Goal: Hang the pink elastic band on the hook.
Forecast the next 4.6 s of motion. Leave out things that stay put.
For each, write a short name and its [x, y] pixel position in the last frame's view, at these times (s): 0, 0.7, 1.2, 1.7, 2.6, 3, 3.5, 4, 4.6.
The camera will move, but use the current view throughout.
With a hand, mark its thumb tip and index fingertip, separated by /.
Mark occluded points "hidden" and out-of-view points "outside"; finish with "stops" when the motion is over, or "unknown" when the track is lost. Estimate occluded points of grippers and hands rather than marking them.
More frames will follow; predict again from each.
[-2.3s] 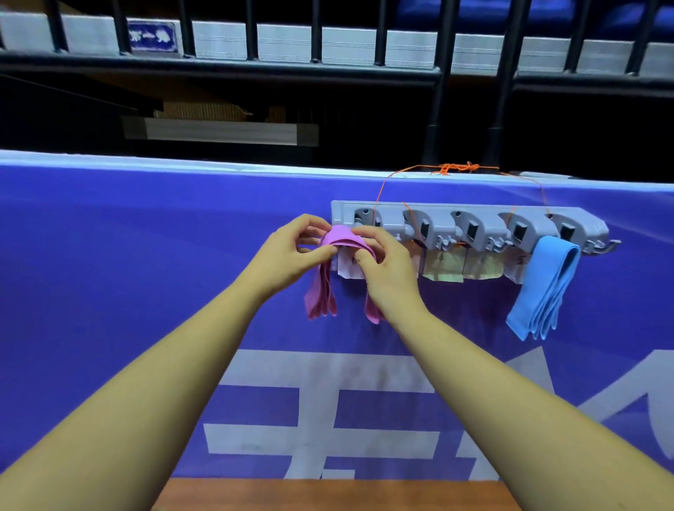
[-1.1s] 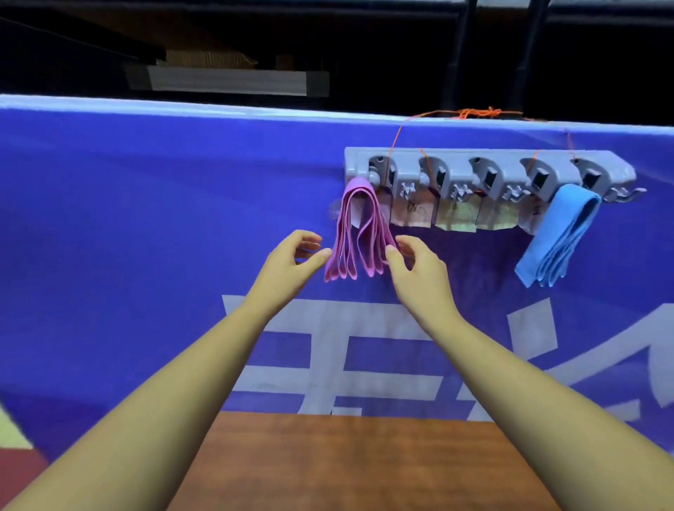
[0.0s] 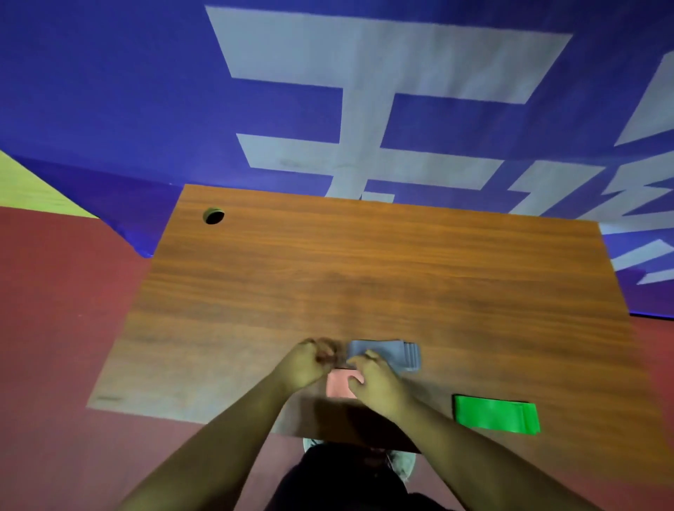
pink elastic band: [343, 384] [344, 388] [345, 345] [475, 153] outside outside outside outside outside
left hand: [327, 370]/[331, 368] [324, 388]/[330, 381] [345, 333]/[348, 331] [531, 116]/[529, 51] unknown
right hand: [351, 380]/[348, 364] [340, 384]/[334, 373] [353, 337]/[358, 333] [533, 76]/[549, 86] unknown

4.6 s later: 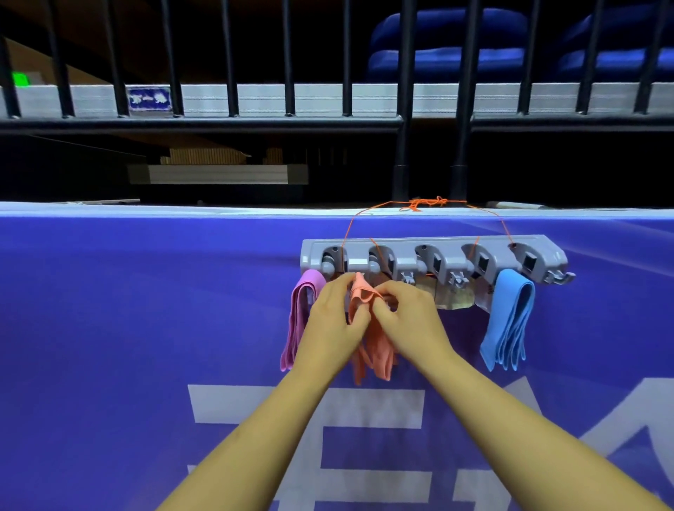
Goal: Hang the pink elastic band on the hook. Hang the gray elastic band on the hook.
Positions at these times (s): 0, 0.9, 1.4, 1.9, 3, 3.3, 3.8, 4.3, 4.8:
pink elastic band: [369, 321] [369, 304] [363, 320] [362, 328] [355, 328] stops
left hand: [366, 302]/[361, 274] [344, 266]/[351, 265] [354, 297]/[359, 271] [355, 291]/[362, 271] outside outside outside outside outside
right hand: [376, 300]/[366, 296] [379, 272]/[364, 265] [368, 295]/[360, 274] [366, 294]/[358, 275] outside outside outside outside outside

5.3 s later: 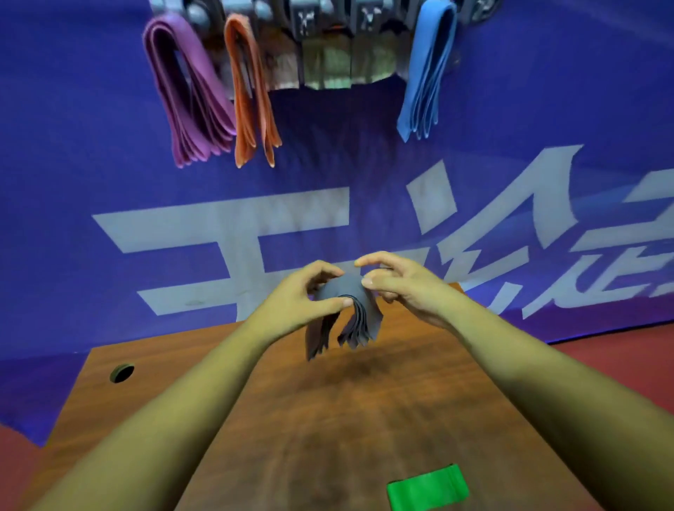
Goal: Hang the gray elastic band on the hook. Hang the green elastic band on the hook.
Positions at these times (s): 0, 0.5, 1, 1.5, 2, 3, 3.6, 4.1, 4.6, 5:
gray elastic band: [344, 306] [393, 211] [412, 104] [402, 12] [396, 37] [389, 37] [390, 66] stops
left hand: [352, 301]/[345, 277] [389, 223]/[380, 188] [387, 106]/[375, 87] outside [379, 21]/outside [369, 27]/[367, 8] [347, 274]/[347, 277] [378, 443]/[375, 433] [400, 499]/[401, 486] [396, 500]/[397, 488]
right hand: [362, 282]/[356, 269] [391, 214]/[380, 185] [400, 103]/[396, 82] outside [405, 7]/outside [397, 17]/[391, 5] [423, 281]/[427, 278] [423, 463]/[417, 450] [421, 500]/[406, 474] [413, 494]/[409, 489]

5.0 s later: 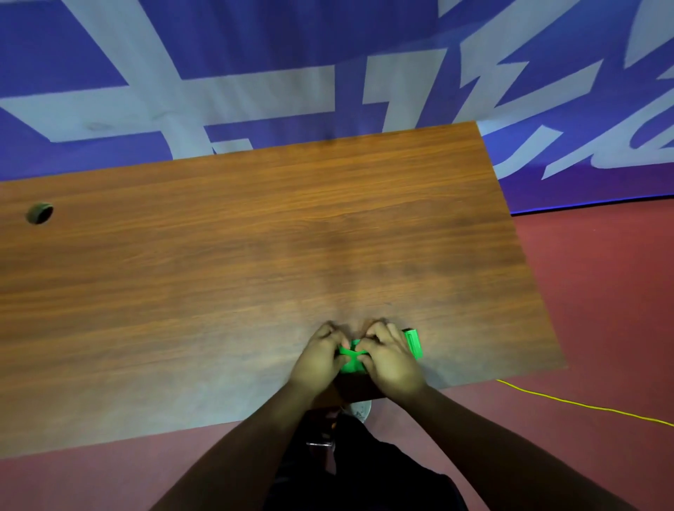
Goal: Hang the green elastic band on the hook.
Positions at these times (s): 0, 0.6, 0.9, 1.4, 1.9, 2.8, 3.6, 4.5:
green elastic band: [363, 355] [347, 294] [300, 125] hidden hidden hidden hidden hidden
left hand: [344, 359]/[346, 349] [340, 268]/[336, 259] [314, 101]/[308, 97] unknown
right hand: [360, 358]/[358, 352] [363, 264]/[356, 263] [348, 104]/[346, 85] unknown

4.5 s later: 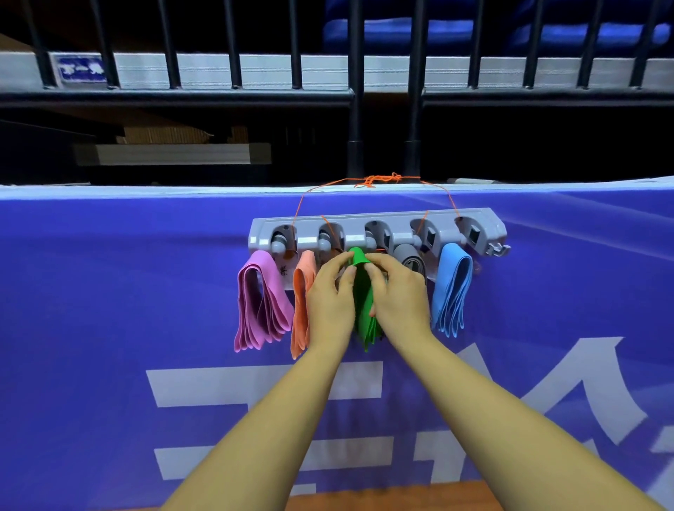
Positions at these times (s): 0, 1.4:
left hand: [349, 268]/[354, 252] [335, 367]/[342, 367]
right hand: [370, 261]/[362, 254] [384, 347]/[384, 352]

